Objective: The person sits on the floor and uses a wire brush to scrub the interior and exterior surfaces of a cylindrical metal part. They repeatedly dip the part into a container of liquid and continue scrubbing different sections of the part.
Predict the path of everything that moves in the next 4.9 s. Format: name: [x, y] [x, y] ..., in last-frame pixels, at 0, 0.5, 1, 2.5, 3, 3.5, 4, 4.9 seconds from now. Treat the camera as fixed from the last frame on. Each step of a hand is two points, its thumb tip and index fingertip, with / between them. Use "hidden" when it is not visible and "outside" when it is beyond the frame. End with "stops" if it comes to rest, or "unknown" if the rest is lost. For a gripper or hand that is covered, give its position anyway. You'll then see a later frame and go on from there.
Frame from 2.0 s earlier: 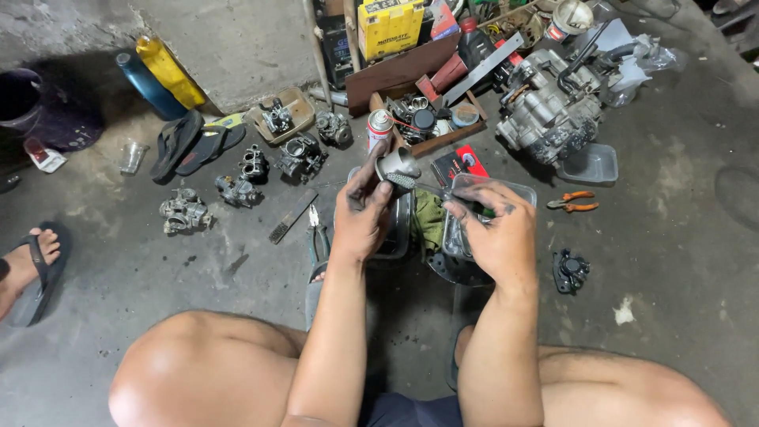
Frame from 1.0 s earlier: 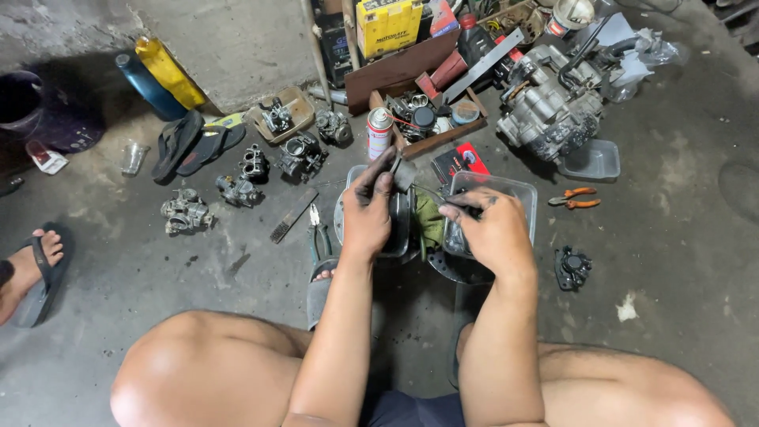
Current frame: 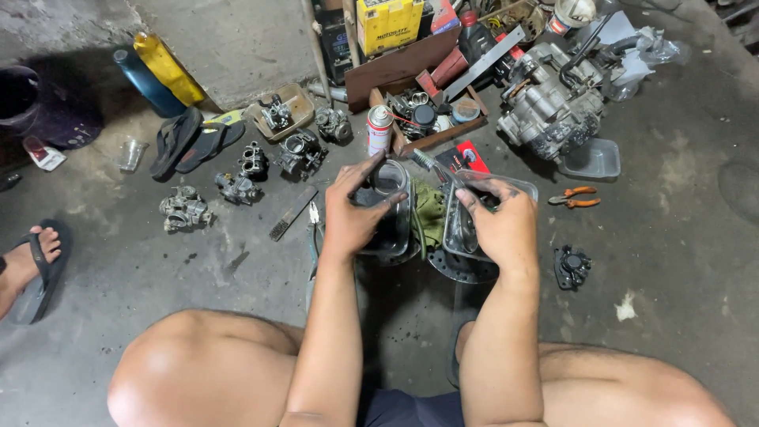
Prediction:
small cylindrical metal sleeve: [387, 179] [366, 186] [377, 192] [376, 194] [376, 194] [376, 194] [376, 194] hidden
green-handled scrubbing brush: [451, 178] [450, 180] [454, 180] [493, 174] [522, 169] [522, 176] [533, 180] [532, 199]
metal pulley half with long shaft: hidden hidden hidden [471, 218] [468, 216] [472, 213] [457, 193] [404, 166]
left hand: [406, 197]/[383, 152] [383, 191]/[371, 158] [386, 205]/[382, 173] [477, 233]/[465, 228] [473, 231]/[461, 224] [479, 229]/[469, 222] [451, 197]/[444, 202] [373, 169]/[377, 182]
right hand: [461, 198]/[466, 191] [460, 196]/[462, 189] [464, 195]/[466, 188] [501, 196]/[502, 191] [513, 194]/[524, 195] [509, 212]/[527, 212] [517, 212]/[534, 211] [519, 219]/[543, 221]

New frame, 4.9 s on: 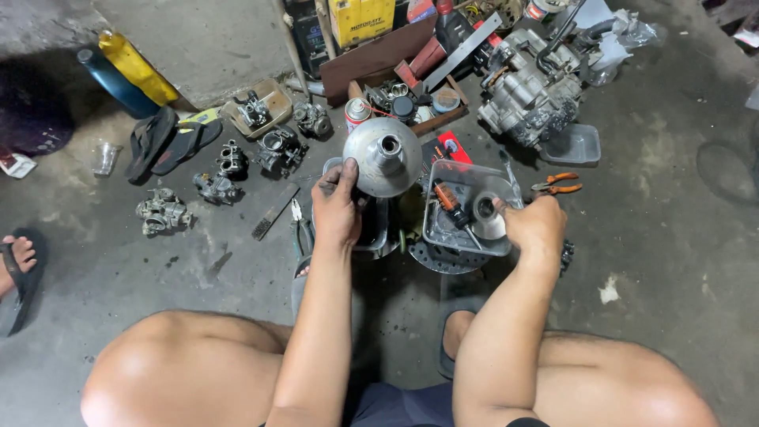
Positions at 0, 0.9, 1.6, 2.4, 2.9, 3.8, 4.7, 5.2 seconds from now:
green-handled scrubbing brush: [514, 184] [520, 180] [542, 174] [408, 162] [423, 183] [376, 219] [397, 197] [416, 191]
metal pulley half with long shaft: [384, 155] [382, 160] [382, 163] [364, 182] [342, 167] [344, 165] [360, 159] [359, 161]
left hand: [353, 159]/[358, 172] [350, 163]/[355, 174] [349, 164]/[355, 178] [327, 166]/[335, 175] [301, 162]/[316, 169] [306, 161]/[319, 166] [317, 161]/[340, 172] [319, 157]/[331, 164]
right hand: [501, 205]/[526, 205] [516, 204]/[527, 203] [523, 188]/[536, 188] [393, 186]/[406, 189] [439, 198]/[448, 196] [390, 214]/[394, 206] [415, 206]/[416, 195] [433, 206]/[435, 194]

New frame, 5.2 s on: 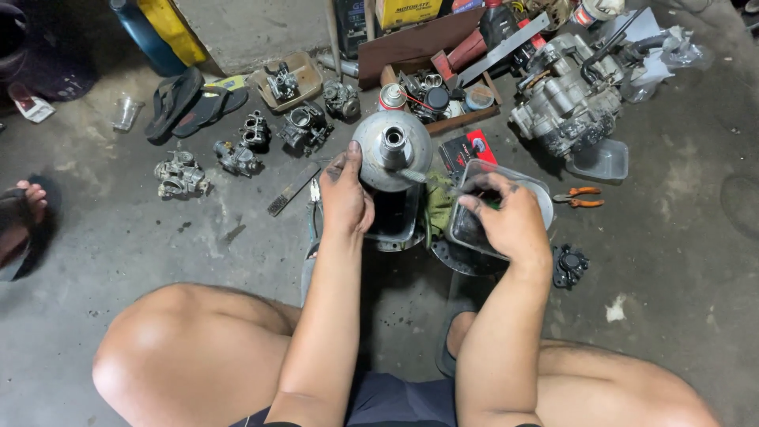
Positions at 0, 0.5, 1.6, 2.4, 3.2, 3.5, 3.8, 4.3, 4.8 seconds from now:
green-handled scrubbing brush: [446, 187] [453, 171] [450, 175] [450, 176] [449, 207] [455, 189] [465, 182] [446, 179] [461, 165]
metal pulley half with long shaft: [393, 149] [392, 161] [400, 187] [403, 198] [391, 177] [401, 168] [410, 149] [408, 132] [397, 120]
left hand: [353, 140]/[363, 149] [350, 142]/[361, 151] [374, 151]/[383, 168] [389, 161]/[388, 185] [359, 147]/[368, 166] [368, 144]/[376, 160] [370, 142]/[378, 152] [373, 137]/[382, 148] [368, 133]/[372, 147]
right hand: [462, 204]/[466, 192] [470, 188]/[473, 178] [465, 191]/[469, 180] [465, 194]/[468, 181] [460, 216]/[463, 202] [466, 203]/[467, 195] [477, 202]/[479, 193] [458, 193]/[454, 183] [472, 186]/[473, 178]

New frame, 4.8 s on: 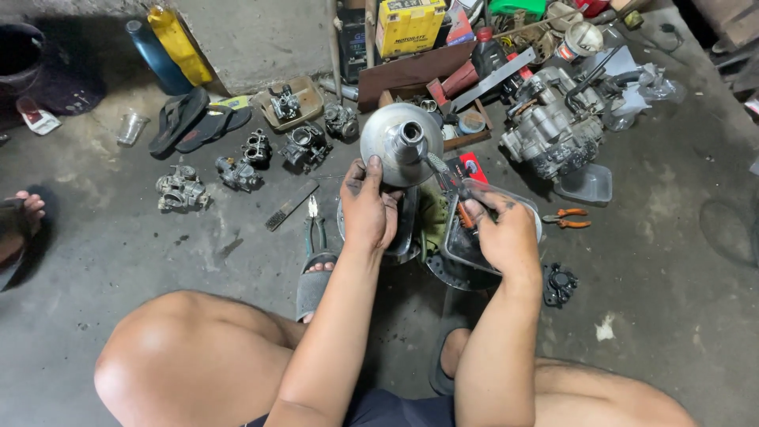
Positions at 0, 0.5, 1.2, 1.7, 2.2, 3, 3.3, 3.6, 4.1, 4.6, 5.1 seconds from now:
green-handled scrubbing brush: [460, 187] [453, 193] [464, 185] [466, 187] [458, 191] [460, 194] [444, 204] [452, 205] [452, 199] [460, 193] [454, 195]
metal pulley half with long shaft: [402, 144] [410, 144] [409, 153] [408, 152] [399, 157] [403, 156] [404, 159] [404, 160] [401, 155] stops
left hand: [374, 155]/[378, 167] [406, 169]/[384, 147] [389, 161]/[386, 157] [389, 153]/[385, 150] [371, 152]/[370, 151] [386, 157]/[375, 154] [384, 153]/[378, 151] [378, 155]/[378, 161] [379, 158]/[372, 161] [384, 156]/[374, 156] [378, 158]/[371, 156]
right hand: [470, 206]/[471, 199] [463, 208]/[462, 199] [477, 203]/[476, 196] [476, 203]/[475, 194] [467, 208]/[467, 200] [471, 211]/[471, 202] [456, 220]/[452, 211] [465, 219]/[461, 209] [463, 216]/[461, 207] [470, 211]/[469, 202] [464, 213]/[462, 205]

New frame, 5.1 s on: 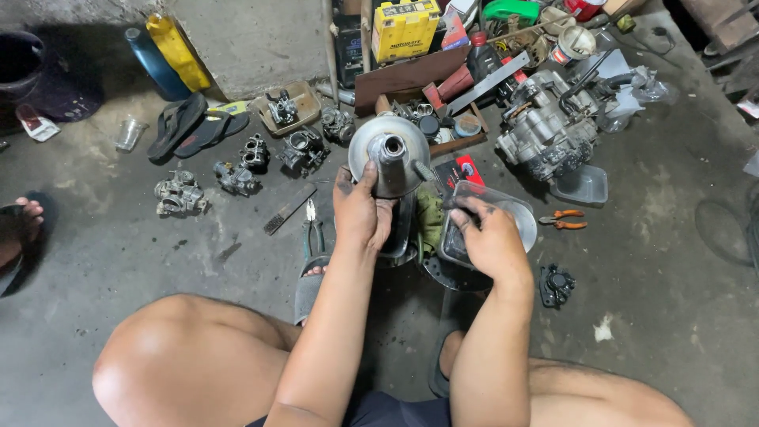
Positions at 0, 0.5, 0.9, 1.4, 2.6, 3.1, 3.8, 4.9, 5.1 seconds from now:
green-handled scrubbing brush: [447, 196] [442, 203] [460, 186] [403, 225] [442, 219] [427, 190] [425, 197] [442, 185] [445, 183]
metal pulley half with long shaft: [389, 155] [392, 156] [386, 163] [369, 166] [370, 175] [377, 175] [373, 175] [369, 159] [375, 157]
left hand: [370, 160]/[364, 159] [374, 158]/[365, 160] [364, 158]/[355, 158] [343, 154]/[340, 154] [345, 160]/[343, 162] [357, 162]/[355, 163] [353, 164]/[354, 165] [368, 161]/[364, 158] [376, 162]/[374, 162]
right hand: [457, 214]/[456, 205] [451, 218]/[450, 209] [471, 206]/[469, 198] [408, 227]/[421, 216] [458, 231]/[456, 218] [433, 201]/[436, 193] [434, 206]/[438, 199] [450, 202]/[453, 194] [453, 199]/[458, 192]

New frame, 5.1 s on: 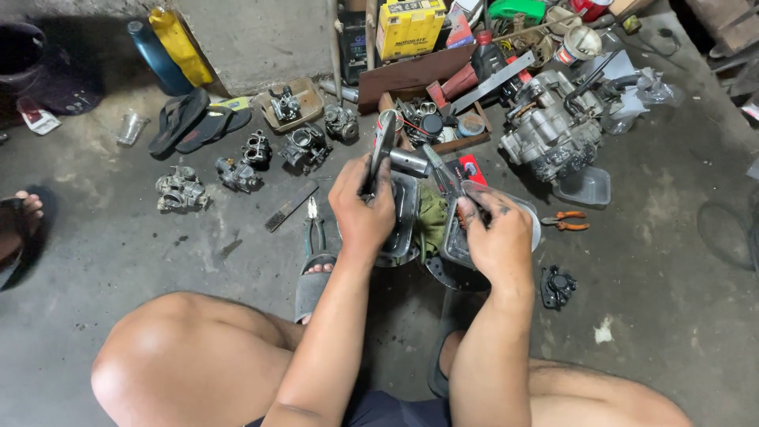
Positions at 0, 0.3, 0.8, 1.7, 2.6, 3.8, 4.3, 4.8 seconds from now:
green-handled scrubbing brush: [453, 181] [451, 191] [460, 193] [454, 197] [428, 193] [417, 213] [423, 202] [427, 210]
metal pulley half with long shaft: [384, 154] [400, 158] [409, 164] [410, 171] [391, 158] [377, 154] [390, 156] [392, 158]
left hand: [385, 159]/[384, 159] [398, 166]/[399, 160] [398, 171]/[397, 170] [383, 165]/[385, 163] [361, 159]/[366, 159] [347, 161]/[350, 158] [362, 159]/[365, 159] [362, 162]/[364, 159]
right hand: [461, 198]/[466, 191] [460, 206]/[462, 197] [468, 205]/[470, 196] [458, 205]/[456, 199] [439, 212]/[438, 207] [428, 235]/[431, 225] [428, 221]/[429, 216] [434, 228]/[435, 221]

